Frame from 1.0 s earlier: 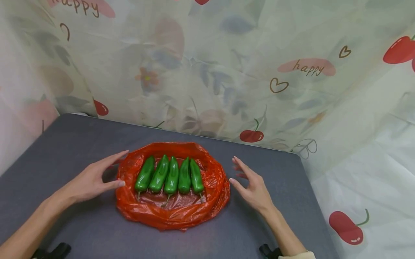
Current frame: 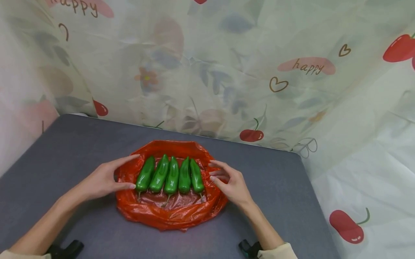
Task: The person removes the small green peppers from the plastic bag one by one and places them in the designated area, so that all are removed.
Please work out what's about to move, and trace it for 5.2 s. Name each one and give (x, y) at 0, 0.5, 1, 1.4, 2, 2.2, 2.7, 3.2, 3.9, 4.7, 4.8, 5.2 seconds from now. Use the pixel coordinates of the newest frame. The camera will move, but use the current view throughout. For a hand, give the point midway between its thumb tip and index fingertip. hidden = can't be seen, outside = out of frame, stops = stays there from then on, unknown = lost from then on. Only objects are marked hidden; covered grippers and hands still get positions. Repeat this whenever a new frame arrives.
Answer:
small green pepper: (196, 176) (196, 176) (196, 176) (196, 176) (197, 174) (197, 173) (196, 168) (202, 163) (222, 159) (236, 161) stops
right hand: (210, 169) (202, 173) (199, 174) (195, 177) (199, 175) (200, 175) (200, 172) (206, 167) (224, 164) (238, 165) stops

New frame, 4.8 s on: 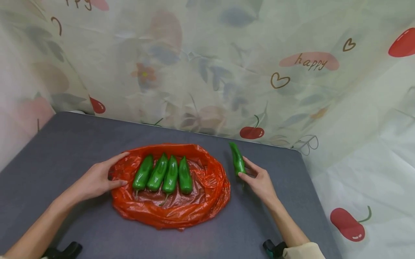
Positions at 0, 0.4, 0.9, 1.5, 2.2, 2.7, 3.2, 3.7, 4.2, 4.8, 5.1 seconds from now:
right hand: (239, 163) (240, 162) (242, 159) (241, 158) (244, 159) (245, 158) (239, 160) (227, 163) (216, 166) (203, 174) (198, 176)

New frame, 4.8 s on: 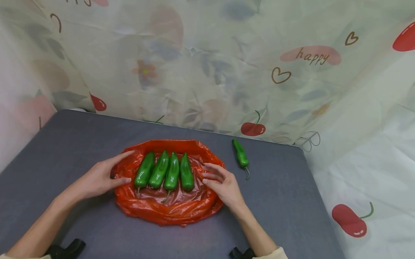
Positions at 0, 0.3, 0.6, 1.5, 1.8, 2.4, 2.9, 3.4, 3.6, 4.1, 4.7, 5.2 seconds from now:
small green pepper: (186, 173) (186, 173) (186, 173) (186, 172) (186, 171) (189, 171) (194, 167) (204, 166) (208, 164) (218, 164) (235, 159) (246, 155)
right hand: (204, 171) (199, 173) (193, 174) (185, 175) (187, 174) (192, 173) (197, 170) (206, 169) (211, 169) (222, 168) (237, 165) (247, 160)

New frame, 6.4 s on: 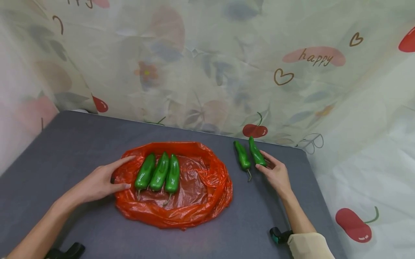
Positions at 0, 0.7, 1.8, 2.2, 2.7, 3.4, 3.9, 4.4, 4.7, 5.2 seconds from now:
right hand: (256, 157) (254, 157) (259, 158) (256, 159) (247, 160) (228, 169) (212, 172) (198, 173) (190, 174) (181, 174)

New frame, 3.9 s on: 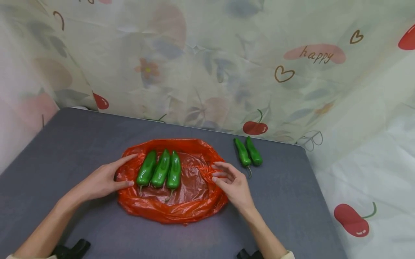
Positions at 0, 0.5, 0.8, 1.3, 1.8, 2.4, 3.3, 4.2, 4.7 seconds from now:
small green pepper: (174, 171) (174, 171) (174, 171) (174, 171) (174, 171) (174, 169) (178, 168) (187, 167) (200, 165)
right hand: (213, 169) (200, 170) (191, 170) (182, 171) (177, 171) (173, 170) (178, 169) (187, 169) (201, 168)

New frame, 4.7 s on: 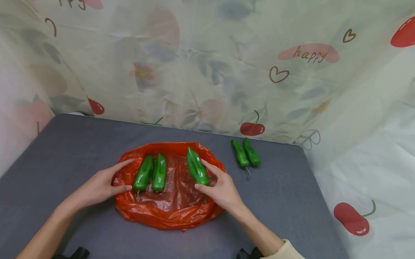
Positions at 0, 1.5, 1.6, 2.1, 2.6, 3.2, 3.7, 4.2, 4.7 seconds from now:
small green pepper: (198, 168) (255, 151) (257, 151) (265, 150) (266, 152) (264, 152) (261, 151) stops
right hand: (198, 171) (255, 154) (257, 153) (264, 152) (265, 153) (265, 155) (267, 153) (266, 152) (250, 153)

